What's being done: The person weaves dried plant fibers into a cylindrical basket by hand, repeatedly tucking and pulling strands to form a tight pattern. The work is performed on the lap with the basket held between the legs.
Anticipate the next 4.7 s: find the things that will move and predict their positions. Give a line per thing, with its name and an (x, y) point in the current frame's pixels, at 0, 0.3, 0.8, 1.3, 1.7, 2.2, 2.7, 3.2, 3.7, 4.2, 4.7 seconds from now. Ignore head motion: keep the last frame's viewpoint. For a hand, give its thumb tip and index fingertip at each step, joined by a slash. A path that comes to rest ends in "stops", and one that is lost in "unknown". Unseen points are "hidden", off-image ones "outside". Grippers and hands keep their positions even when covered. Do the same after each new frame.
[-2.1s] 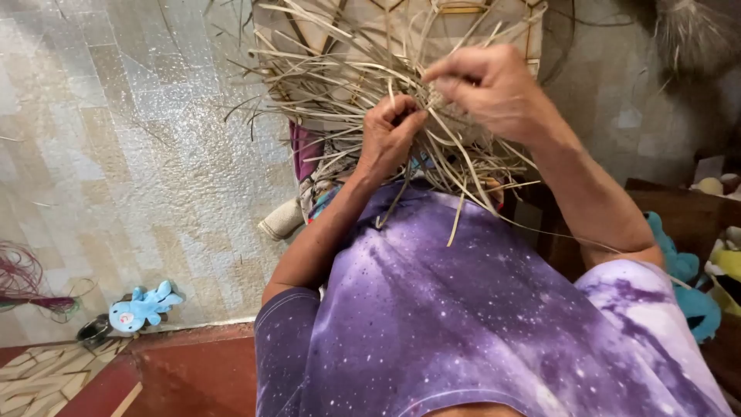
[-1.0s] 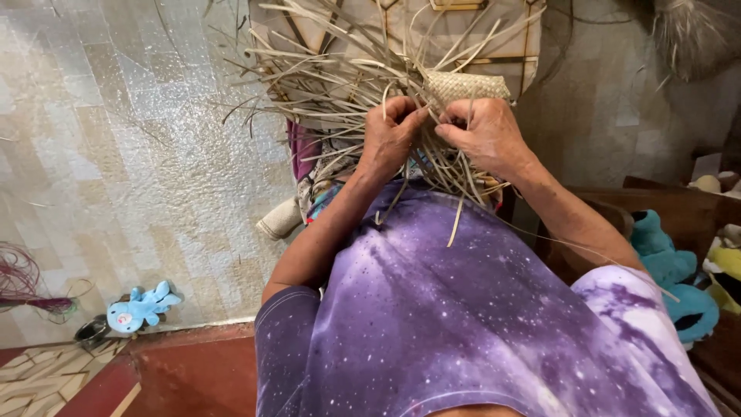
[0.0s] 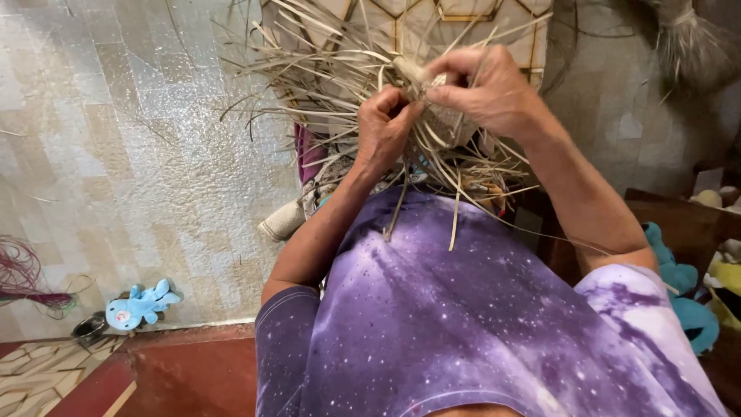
partly woven straw basket with loose strands: (440, 93) (437, 92) (433, 85) (452, 59) (448, 83) (436, 76) (437, 76) (434, 81) (440, 87) (448, 86) (460, 80)
left hand: (423, 101)/(412, 113) (416, 106)/(421, 103) (411, 99)/(405, 114) (421, 77)/(409, 93) (421, 97)/(409, 106) (416, 93)/(407, 110) (421, 91)/(416, 79) (417, 89)/(408, 69) (420, 75)/(416, 94) (397, 87)/(405, 93) (379, 109)/(379, 108)
right hand: (430, 93)/(422, 82) (420, 92)/(418, 90) (431, 106)/(432, 119) (435, 126)/(443, 130) (549, 168)/(512, 94) (421, 94)/(430, 80) (430, 80)/(421, 79) (425, 75)/(415, 64) (416, 73)/(423, 80) (482, 85)/(500, 41) (476, 102)/(482, 62)

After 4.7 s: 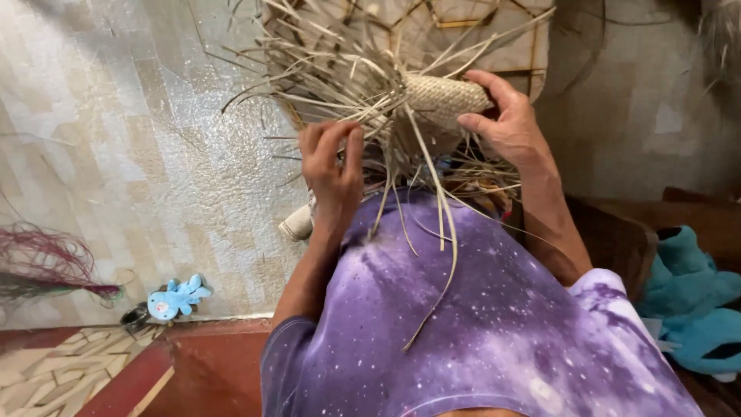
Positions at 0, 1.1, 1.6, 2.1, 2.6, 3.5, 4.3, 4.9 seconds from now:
partly woven straw basket with loose strands: (438, 97) (423, 81) (419, 81) (416, 98) (426, 112) (422, 106) (407, 113) (415, 105)
left hand: (356, 130)/(357, 128) (391, 139)/(386, 128) (390, 127)/(371, 137) (426, 151)/(433, 134) (418, 128)/(422, 113) (251, 165)/(240, 162) (367, 179)/(375, 173) (359, 140)/(357, 132)
right hand: (458, 117)/(464, 77) (438, 118)/(442, 108) (446, 108)/(458, 72) (456, 101)/(470, 82) (436, 146)/(480, 93) (452, 124)/(473, 91) (423, 177)/(408, 132) (443, 121)/(441, 92)

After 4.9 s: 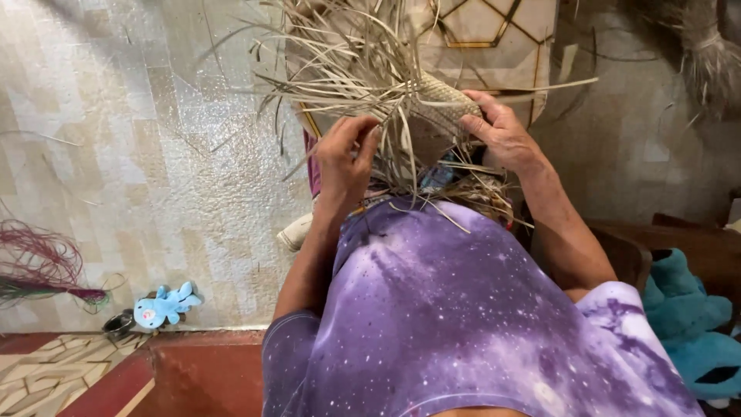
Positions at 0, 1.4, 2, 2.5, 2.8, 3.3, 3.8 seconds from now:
partly woven straw basket with loose strands: (433, 102) (439, 106) (443, 109) (452, 103) (446, 106) stops
left hand: (379, 131)/(377, 123) (404, 121)/(403, 114) (410, 126)/(417, 128) (416, 121)/(419, 118) (419, 123)/(428, 121) (417, 118)/(423, 117) (421, 117)/(425, 116)
right hand: (458, 120)/(456, 94) (472, 106)/(462, 85) (471, 99)/(475, 89) (455, 154)/(455, 158) (449, 115)/(442, 110) (420, 105)/(418, 105) (422, 104)/(425, 108)

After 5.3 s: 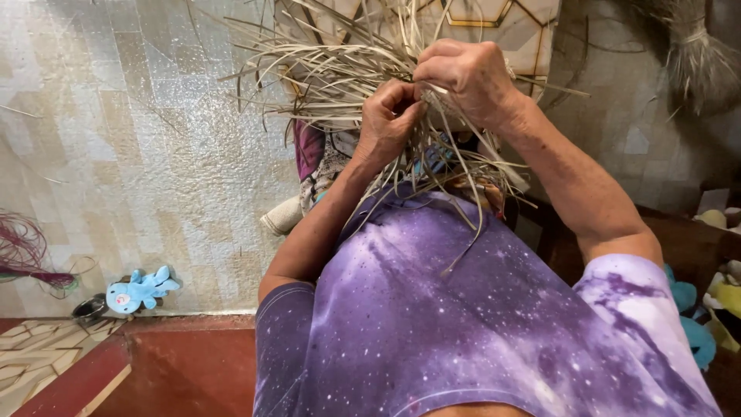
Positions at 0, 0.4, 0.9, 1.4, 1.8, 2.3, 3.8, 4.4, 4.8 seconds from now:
partly woven straw basket with loose strands: (440, 88) (443, 87) (446, 88) (439, 88) (444, 84) (440, 86) (436, 85) (456, 83) (445, 82)
left hand: (424, 103)/(423, 102) (423, 102)/(415, 110) (427, 101)/(427, 96) (417, 95)/(421, 101) (425, 94)/(410, 112) (430, 99)/(416, 111) (420, 96)/(416, 106) (429, 82)/(418, 89) (427, 94)/(421, 93)
right hand: (410, 75)/(416, 79) (403, 62)/(409, 74) (430, 81)/(425, 77) (419, 94)/(423, 95) (435, 106)/(442, 110) (425, 100)/(424, 97) (429, 106)/(433, 107) (468, 156)/(439, 159) (434, 83)/(436, 71)

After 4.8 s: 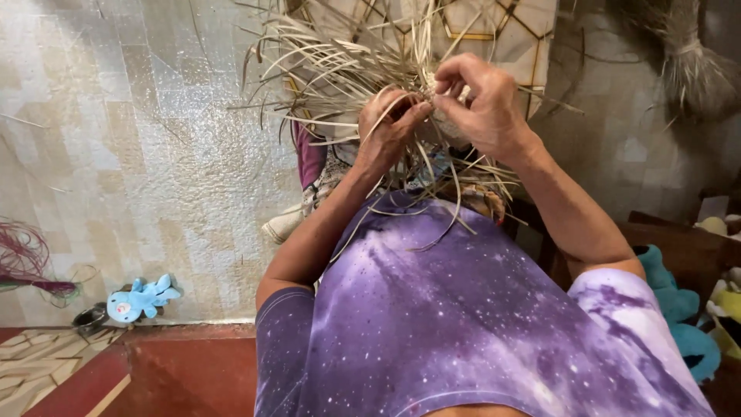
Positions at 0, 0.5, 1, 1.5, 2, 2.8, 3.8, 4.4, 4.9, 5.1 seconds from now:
left hand: (427, 105)/(422, 104) (433, 106)/(427, 93) (434, 109)/(418, 91) (438, 108)/(420, 104) (433, 101)/(416, 99) (426, 99)/(427, 104) (383, 114)/(381, 108) (407, 107)/(403, 113) (420, 107)/(424, 109) (427, 103)/(424, 109)
right hand: (434, 94)/(437, 82) (439, 109)/(440, 104) (444, 106)/(440, 102) (441, 109)/(432, 103) (428, 92)/(417, 93) (395, 153)/(383, 142) (460, 107)/(457, 61) (460, 102)/(462, 60) (424, 91)/(416, 88) (425, 99)/(423, 97)

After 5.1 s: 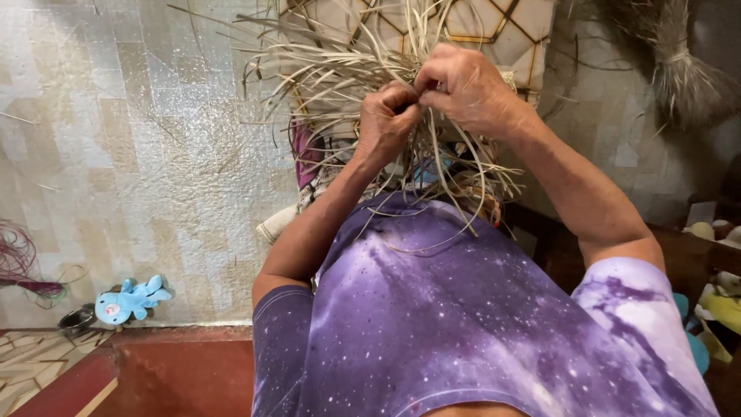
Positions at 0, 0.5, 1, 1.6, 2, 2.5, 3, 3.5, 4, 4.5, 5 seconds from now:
partly woven straw basket with loose strands: (442, 86) (442, 84) (443, 84) (448, 82) (452, 86) (455, 90) (450, 89) (449, 88) (445, 89) (447, 92) (458, 99)
left hand: (427, 101)/(424, 107) (431, 96)/(410, 119) (427, 96)/(417, 88) (416, 100)/(423, 100) (421, 101)/(424, 107) (434, 111)/(431, 103) (426, 104)/(424, 108) (429, 107)/(428, 110) (423, 104)/(423, 108) (433, 106)/(432, 112) (443, 113)/(440, 117)
right hand: (424, 97)/(423, 95) (423, 91)/(422, 94) (418, 93)/(423, 96) (420, 125)/(425, 124) (452, 114)/(441, 106) (445, 136)/(440, 130) (438, 101)/(418, 88) (435, 94)/(443, 101) (418, 88)/(421, 85) (435, 128)/(438, 126) (455, 133)/(453, 127)

